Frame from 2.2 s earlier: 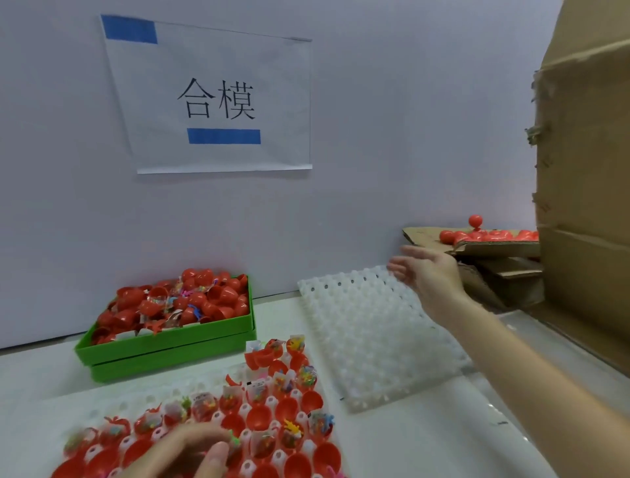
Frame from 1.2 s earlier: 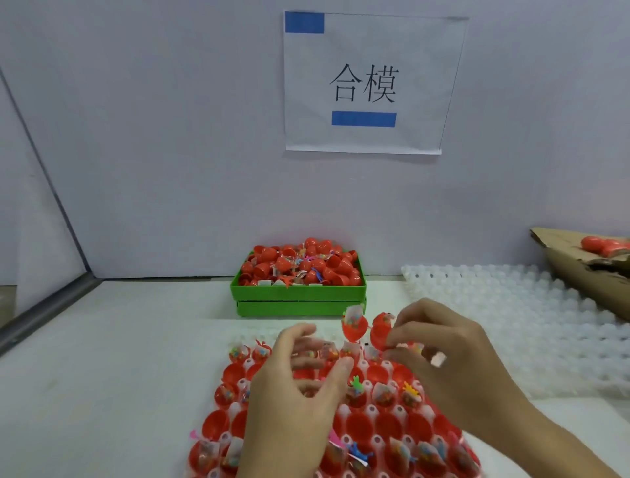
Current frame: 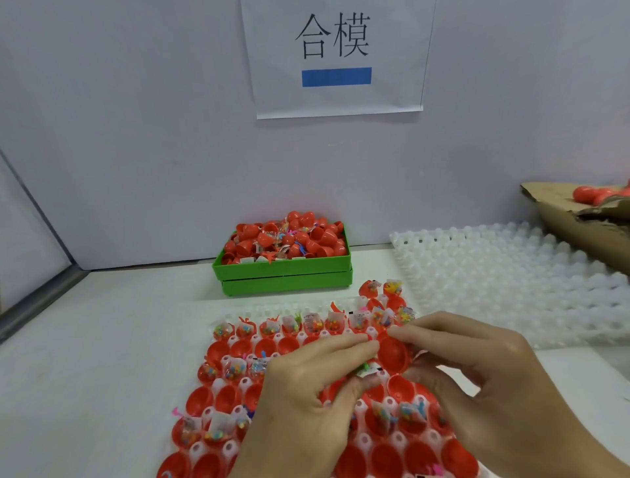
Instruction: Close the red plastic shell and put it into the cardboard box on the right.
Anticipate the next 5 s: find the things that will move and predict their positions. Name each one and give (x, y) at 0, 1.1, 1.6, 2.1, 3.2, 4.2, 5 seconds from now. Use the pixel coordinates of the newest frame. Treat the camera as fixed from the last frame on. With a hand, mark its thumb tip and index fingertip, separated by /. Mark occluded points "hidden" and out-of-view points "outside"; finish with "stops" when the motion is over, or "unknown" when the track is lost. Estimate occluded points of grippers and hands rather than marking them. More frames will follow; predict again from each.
red plastic egg shell with toy inside: (380, 358) (377, 355) (378, 357) (381, 357) (374, 365) stops
left hand: (374, 377)/(381, 338) (401, 374)/(390, 331) (391, 374)/(394, 334) (369, 374)/(390, 335) (360, 375)/(371, 331) (383, 366)/(379, 331) (371, 370)/(381, 338)
right hand: (404, 368)/(382, 332) (391, 371)/(386, 331) (392, 368)/(381, 327) (389, 372)/(383, 327) (386, 367)/(371, 329) (367, 375)/(350, 344) (367, 379)/(349, 344)

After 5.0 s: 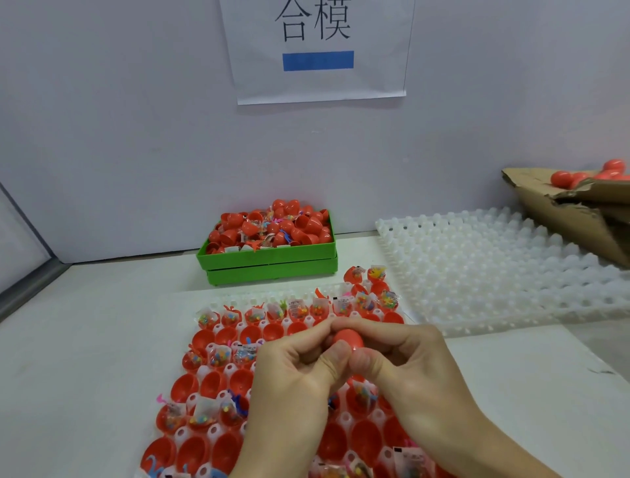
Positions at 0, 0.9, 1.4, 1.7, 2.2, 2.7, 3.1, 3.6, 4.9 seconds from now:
red plastic egg shell with toy inside: (348, 343) (346, 332) (344, 328) (345, 330) (343, 340) (341, 330) (350, 335) (345, 345) (360, 311)
left hand: (350, 350)/(359, 319) (337, 336)/(349, 313) (348, 325)/(363, 321) (344, 322)/(369, 328) (347, 335)/(368, 338) (365, 343)/(365, 315) (367, 346)/(365, 306) (353, 339)/(369, 318) (390, 322)/(375, 277)
right hand: (345, 358)/(328, 325) (358, 346)/(336, 295) (365, 342)/(354, 313) (356, 340)/(345, 314) (375, 340)/(349, 311) (330, 362)/(329, 307) (350, 357)/(338, 317) (342, 360)/(326, 328) (385, 307)/(363, 302)

